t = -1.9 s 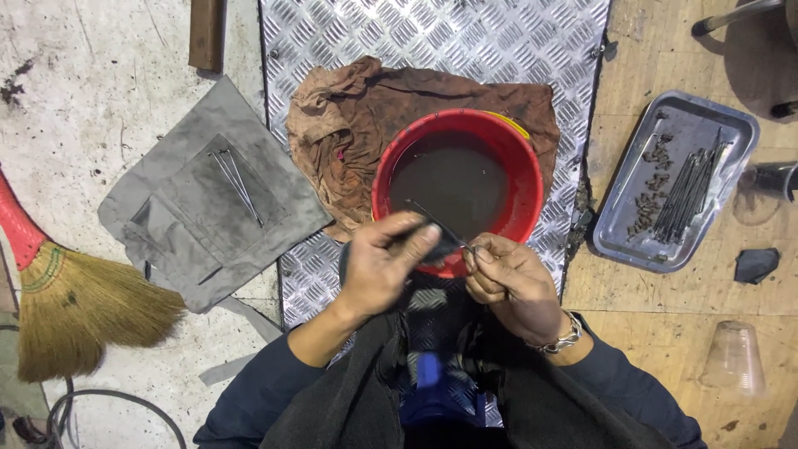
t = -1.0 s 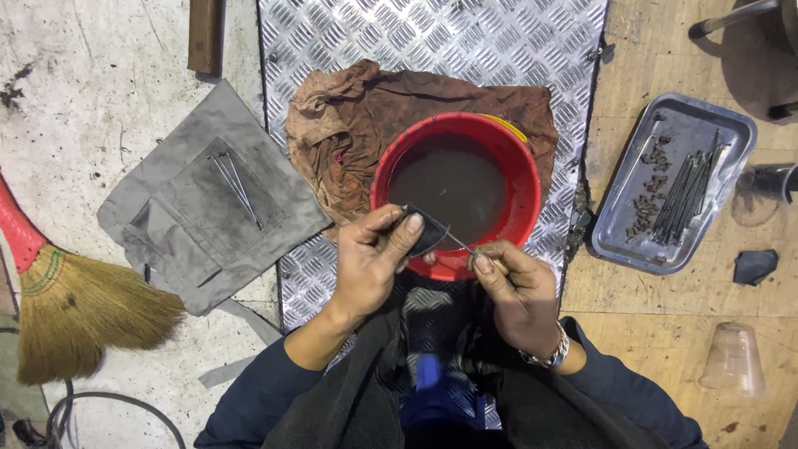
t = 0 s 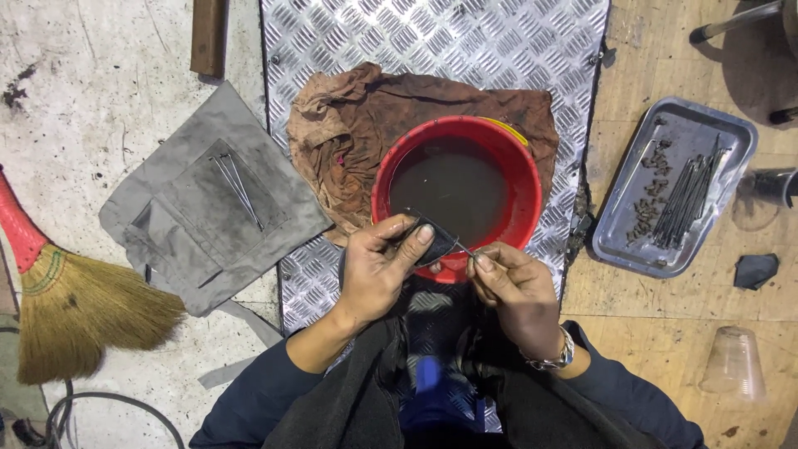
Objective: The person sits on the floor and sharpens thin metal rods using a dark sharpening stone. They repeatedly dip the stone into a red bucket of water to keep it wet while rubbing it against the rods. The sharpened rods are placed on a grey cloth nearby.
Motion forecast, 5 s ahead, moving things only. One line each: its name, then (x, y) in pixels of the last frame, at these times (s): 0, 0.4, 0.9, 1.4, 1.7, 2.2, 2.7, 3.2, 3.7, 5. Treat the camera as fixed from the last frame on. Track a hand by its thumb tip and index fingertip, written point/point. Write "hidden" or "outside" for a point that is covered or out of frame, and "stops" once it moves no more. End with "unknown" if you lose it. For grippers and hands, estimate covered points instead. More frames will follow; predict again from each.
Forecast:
dark folded sandpaper piece: (435, 243) (435, 246) (424, 227) (468, 223) (429, 217) (428, 212) (417, 199) (423, 201) (358, 170) (450, 234)
left hand: (429, 229)/(433, 243) (427, 223)/(431, 241) (417, 213)/(424, 223) (443, 235)/(428, 193) (419, 220)/(413, 206) (417, 214)/(411, 217) (401, 200)/(406, 220) (414, 199)/(413, 213) (357, 178)/(358, 171) (442, 230)/(432, 258)
right hand: (483, 256)/(473, 267) (477, 259)/(467, 266) (477, 253)/(465, 265) (474, 259)/(467, 254) (471, 265)/(464, 261) (470, 267)/(462, 266) (464, 270)/(457, 267) (467, 262)/(462, 262) (471, 256)/(461, 247) (472, 255)/(459, 257)

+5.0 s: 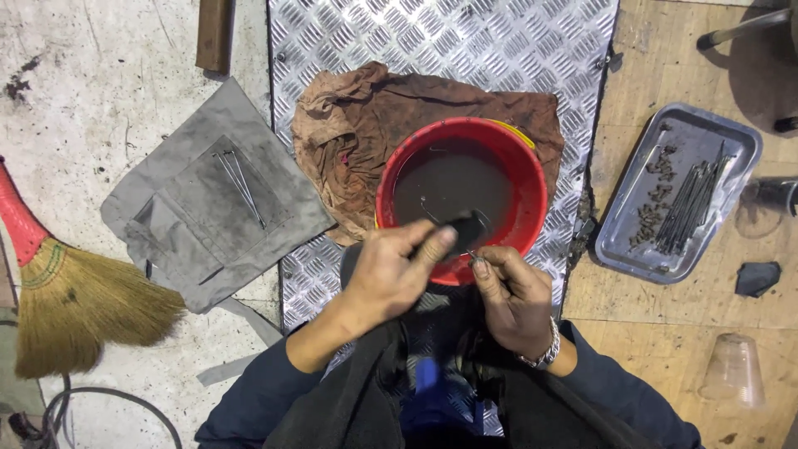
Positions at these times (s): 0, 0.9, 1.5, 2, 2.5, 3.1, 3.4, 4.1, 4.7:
dark folded sandpaper piece: (456, 236) (439, 222) (431, 218) (433, 222) (446, 246) (427, 220) (434, 226) stops
left hand: (449, 231)/(438, 259) (441, 224)/(422, 215) (427, 216)/(414, 220) (430, 221)/(423, 224) (448, 233)/(428, 220) (420, 215)/(411, 234) (437, 227)/(424, 209) (439, 224)/(420, 213) (425, 220)/(417, 212)
right hand: (478, 257)/(465, 258) (472, 263)/(472, 264) (461, 263)/(460, 253) (469, 265)/(465, 262) (470, 260)/(463, 263) (470, 267)/(455, 282) (469, 266)/(458, 273) (478, 265)/(467, 275) (473, 266)/(466, 276)

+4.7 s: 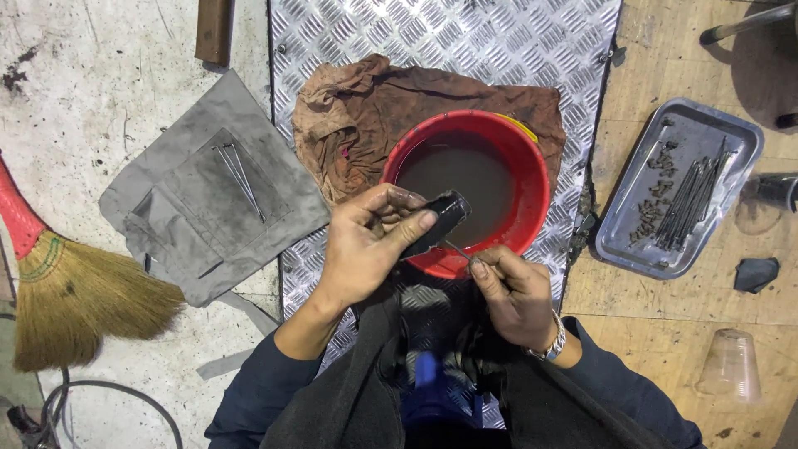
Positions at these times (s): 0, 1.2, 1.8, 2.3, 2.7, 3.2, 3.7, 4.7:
dark folded sandpaper piece: (436, 221) (397, 185) (419, 216) (426, 232) (425, 228) (450, 227) (440, 217) (430, 208)
thin metal rod with bent tip: (450, 244) (446, 236) (461, 233) (465, 218) (461, 219) (458, 220) (463, 220) (454, 227)
left hand: (428, 216)/(419, 208) (407, 183)/(408, 181) (427, 214)/(421, 200) (426, 219)/(421, 208) (427, 201)/(435, 174) (449, 220)/(446, 195) (457, 234)/(456, 205) (438, 226)/(444, 210)
right hand: (475, 262)/(467, 273) (473, 258)/(462, 268) (487, 252)/(468, 259) (493, 248)/(480, 251) (490, 247)/(481, 246) (479, 243)/(468, 243) (485, 245)/(474, 246) (481, 250)/(472, 252)

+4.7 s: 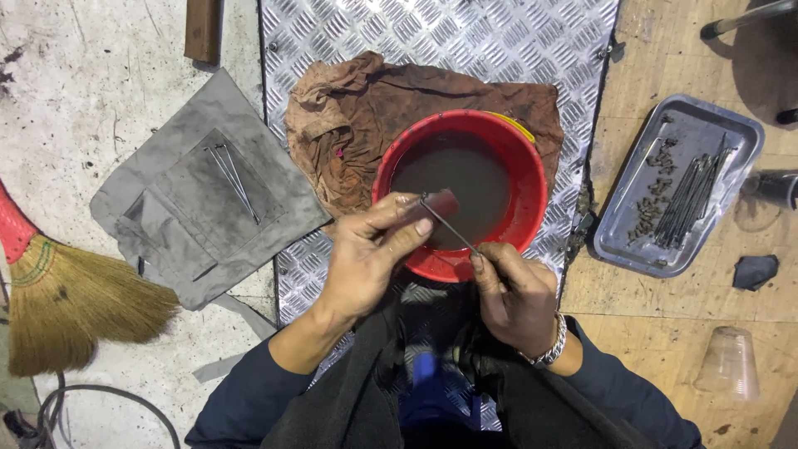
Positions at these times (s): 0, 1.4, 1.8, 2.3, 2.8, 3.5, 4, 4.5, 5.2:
dark folded sandpaper piece: (426, 211) (422, 212) (445, 229) (394, 196) (384, 212) (397, 226) (417, 223) (421, 223) (396, 234)
left hand: (435, 230)/(440, 212) (427, 228)/(436, 212) (448, 241)/(455, 223) (414, 217)/(413, 196) (393, 222)/(391, 221) (438, 219)/(423, 202) (438, 204)/(423, 196) (442, 204)/(425, 196) (396, 186)/(408, 205)
right hand: (478, 252)/(470, 254) (478, 255)/(471, 254) (478, 257)/(459, 267) (489, 249)/(469, 245) (486, 256)/(467, 262) (476, 258)/(461, 265) (472, 257)/(459, 265) (472, 255)/(457, 256) (480, 255)/(464, 266)

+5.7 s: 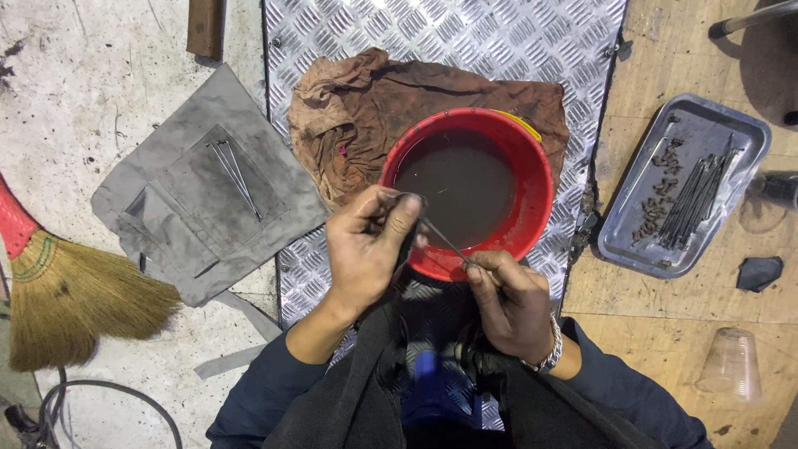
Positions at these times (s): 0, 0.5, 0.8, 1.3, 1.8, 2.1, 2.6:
dark folded sandpaper piece: (404, 242) (401, 250) (398, 243) (399, 239) (394, 246) (391, 240) (395, 217)
thin metal rod with bent tip: (445, 239) (446, 241) (446, 245) (448, 250) (441, 249) (437, 245) (452, 224)
left hand: (413, 200)/(415, 211) (419, 212)/(422, 212) (410, 201)/(414, 214) (413, 207)/(415, 217) (420, 215)/(422, 220) (399, 198)/(413, 220) (406, 191)/(410, 200)
right hand: (471, 269)/(464, 264) (475, 269)/(461, 273) (472, 271)/(461, 263) (470, 269)/(463, 261) (472, 268)/(458, 268) (475, 267)/(460, 282) (481, 251)/(464, 257)

